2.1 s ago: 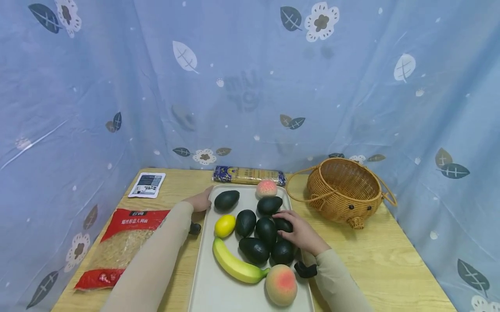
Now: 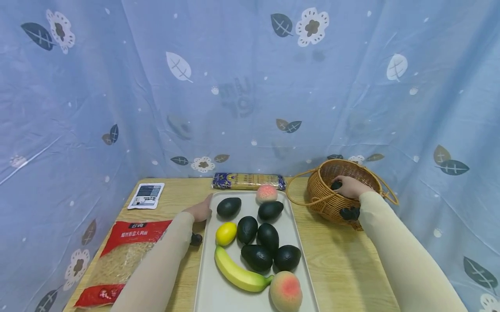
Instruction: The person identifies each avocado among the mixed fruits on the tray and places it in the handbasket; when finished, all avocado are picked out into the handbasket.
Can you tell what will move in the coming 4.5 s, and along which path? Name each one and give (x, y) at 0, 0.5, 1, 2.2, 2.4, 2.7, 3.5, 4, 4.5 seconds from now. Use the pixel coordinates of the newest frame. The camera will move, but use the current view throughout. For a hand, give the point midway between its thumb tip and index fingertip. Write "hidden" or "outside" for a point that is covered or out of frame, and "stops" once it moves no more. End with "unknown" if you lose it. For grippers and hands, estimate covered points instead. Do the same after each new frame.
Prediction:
dark green avocado: (287, 257) (287, 257) (287, 257) (287, 259) (288, 255) (294, 234) (340, 175) (351, 169) (348, 175)

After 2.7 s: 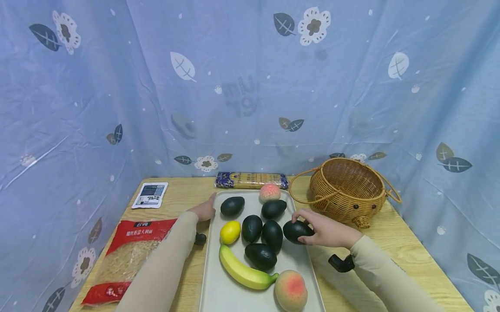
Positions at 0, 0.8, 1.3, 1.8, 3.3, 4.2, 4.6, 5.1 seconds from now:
dark green avocado: (298, 231) (342, 173) (354, 167) (351, 173) (332, 178) stops
dark green avocado: (273, 209) (273, 209) (273, 209) (273, 209) (271, 210) (283, 214) (289, 217) (311, 187)
right hand: (296, 234) (339, 172) (352, 167) (349, 172) (270, 209) (277, 218) (283, 219) (302, 188)

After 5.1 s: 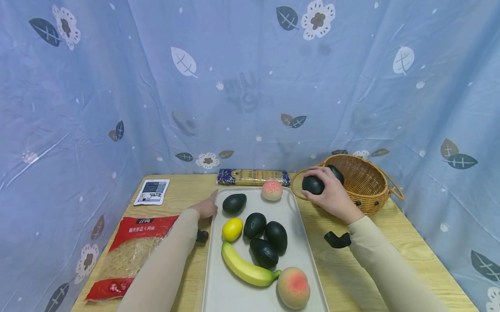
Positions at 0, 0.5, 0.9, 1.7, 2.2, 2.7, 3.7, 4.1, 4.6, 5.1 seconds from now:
dark green avocado: (313, 185) (348, 167) (350, 174) hidden hidden hidden hidden hidden hidden hidden
dark green avocado: (276, 237) (276, 237) (276, 237) (276, 237) (276, 237) (276, 233) (307, 194) (341, 169) (356, 170) (351, 180)
right hand: (305, 185) (341, 165) (346, 172) (307, 178) (273, 220) (270, 235) (302, 194) (339, 167) (353, 169) (351, 172)

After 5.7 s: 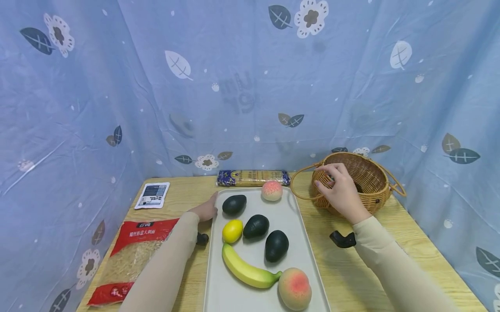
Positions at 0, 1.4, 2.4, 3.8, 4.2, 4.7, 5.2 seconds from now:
dark green avocado: (276, 246) (286, 246) (341, 174) hidden hidden hidden hidden
right hand: (317, 178) (277, 249) (332, 176) (310, 186) (266, 216) (256, 238) (257, 239)

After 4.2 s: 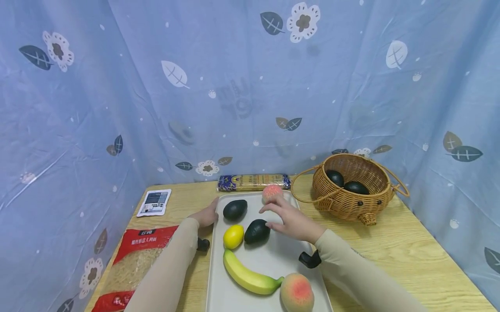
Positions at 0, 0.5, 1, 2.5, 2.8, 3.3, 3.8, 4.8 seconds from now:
dark green avocado: (257, 231) (258, 234) (261, 237) (346, 170) (352, 170) (354, 173) (345, 181) (345, 181)
right hand: (265, 220) (256, 243) (257, 243) (344, 168) (352, 167) (354, 168) (340, 165) (236, 197)

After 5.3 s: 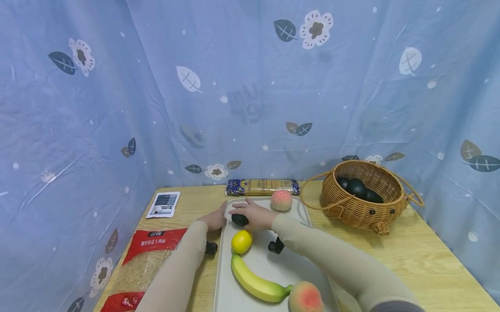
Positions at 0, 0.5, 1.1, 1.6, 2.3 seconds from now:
dark green avocado: (241, 218) (255, 221) (268, 222) (298, 189) (357, 177)
right hand: (237, 221) (252, 231) (266, 229) (293, 192) (351, 174)

